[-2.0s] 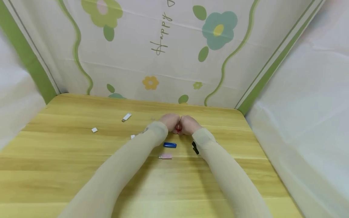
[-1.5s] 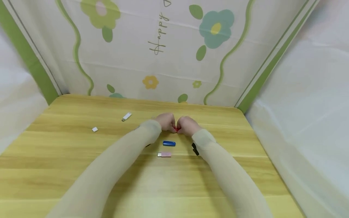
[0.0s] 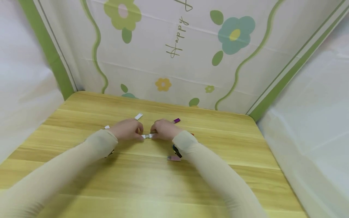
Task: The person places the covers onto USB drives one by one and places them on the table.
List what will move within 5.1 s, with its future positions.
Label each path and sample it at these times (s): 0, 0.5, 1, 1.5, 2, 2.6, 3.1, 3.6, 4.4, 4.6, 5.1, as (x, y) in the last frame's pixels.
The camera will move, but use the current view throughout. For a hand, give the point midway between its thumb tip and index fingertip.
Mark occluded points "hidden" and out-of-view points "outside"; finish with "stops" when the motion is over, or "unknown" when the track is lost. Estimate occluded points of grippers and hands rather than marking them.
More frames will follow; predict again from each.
white USB drive: (151, 136) (154, 136) (168, 137) (181, 164) (186, 178) (182, 185) (178, 184) (176, 184) (176, 184) (174, 184) (173, 183)
white USB cap: (143, 136) (143, 136) (148, 141) (157, 160) (165, 177) (165, 183) stops
left hand: (142, 138) (142, 140) (147, 145) (158, 162) (167, 180) (167, 187) stops
right hand: (151, 136) (154, 138) (168, 141) (181, 168) (186, 183) (182, 189) (177, 188) (176, 189) (174, 188) (174, 188) (172, 186)

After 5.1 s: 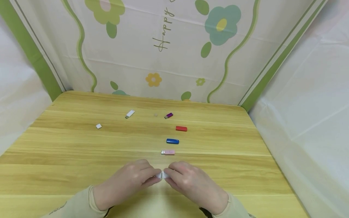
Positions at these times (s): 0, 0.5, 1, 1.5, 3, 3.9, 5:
white USB drive: (165, 175) (164, 174) (162, 172) (155, 155) (137, 147) stops
white USB cap: (159, 175) (160, 174) (158, 173) (151, 154) (134, 148) (135, 148) (132, 147)
left hand: (160, 180) (158, 178) (154, 177) (151, 158) (131, 150) (132, 151) (154, 116)
right hand: (165, 179) (163, 176) (163, 176) (155, 158) (135, 151) (138, 151) (166, 116)

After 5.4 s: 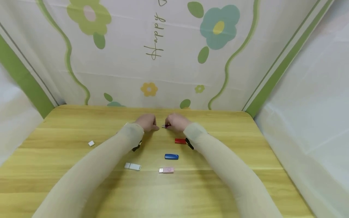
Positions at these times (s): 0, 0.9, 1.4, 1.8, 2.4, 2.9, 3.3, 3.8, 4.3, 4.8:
purple USB drive: (166, 127) (170, 128) (172, 141) (170, 168) (166, 185) (165, 189) (166, 188) (165, 190) (165, 192) (161, 195)
clear USB cap: hidden hidden (154, 142) (150, 165) (153, 187) (155, 191) (157, 192) (157, 194) (157, 192) (154, 196)
left hand: (156, 130) (157, 135) (155, 145) (151, 167) (155, 188) (158, 191) (158, 191) (162, 194) (158, 196) (153, 199)
right hand: (166, 129) (172, 130) (172, 145) (169, 172) (164, 187) (163, 190) (164, 191) (164, 192) (163, 193) (158, 196)

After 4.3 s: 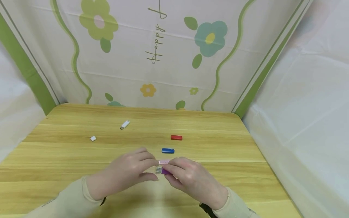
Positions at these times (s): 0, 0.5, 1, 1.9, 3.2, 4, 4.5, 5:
purple USB drive: (165, 171) (162, 174) (160, 172) (149, 142) (145, 145) stops
clear USB cap: (159, 171) (157, 174) (155, 172) (144, 142) hidden hidden hidden (142, 147)
left hand: (160, 174) (155, 178) (152, 175) (142, 147) (139, 148) stops
right hand: (163, 173) (159, 175) (156, 174) (146, 146) (144, 149) stops

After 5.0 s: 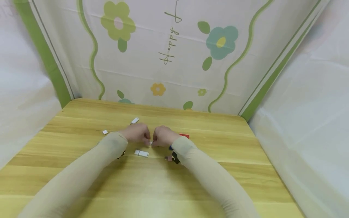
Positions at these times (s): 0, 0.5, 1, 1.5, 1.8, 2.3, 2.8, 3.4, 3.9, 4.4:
white USB drive: (135, 121) (135, 121) (133, 121) (134, 122) (137, 124) (152, 127) (172, 144) (175, 154) stops
white USB cap: (105, 132) (105, 132) (106, 130) (107, 131) (110, 131) (130, 130) (155, 141) (165, 152) (168, 155) (169, 155)
left hand: (148, 144) (113, 129) (108, 131) (106, 134) (109, 135) (130, 134) (155, 145) (165, 155) (167, 158) (170, 159)
right hand: (153, 145) (147, 126) (134, 119) (134, 124) (138, 126) (152, 130) (171, 147) (175, 157) stops

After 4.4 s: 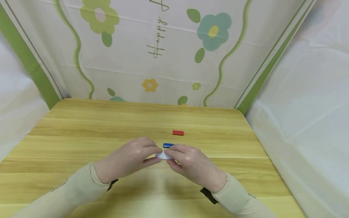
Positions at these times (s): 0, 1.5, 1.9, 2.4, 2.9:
white USB drive: (166, 156) (163, 140) (161, 128) (162, 130) (162, 133)
white USB cap: (159, 155) (158, 139) (157, 128) (158, 130) (159, 132)
left hand: (160, 159) (158, 143) (157, 131) (158, 132) (159, 135)
right hand: (166, 159) (161, 142) (159, 131) (160, 132) (160, 135)

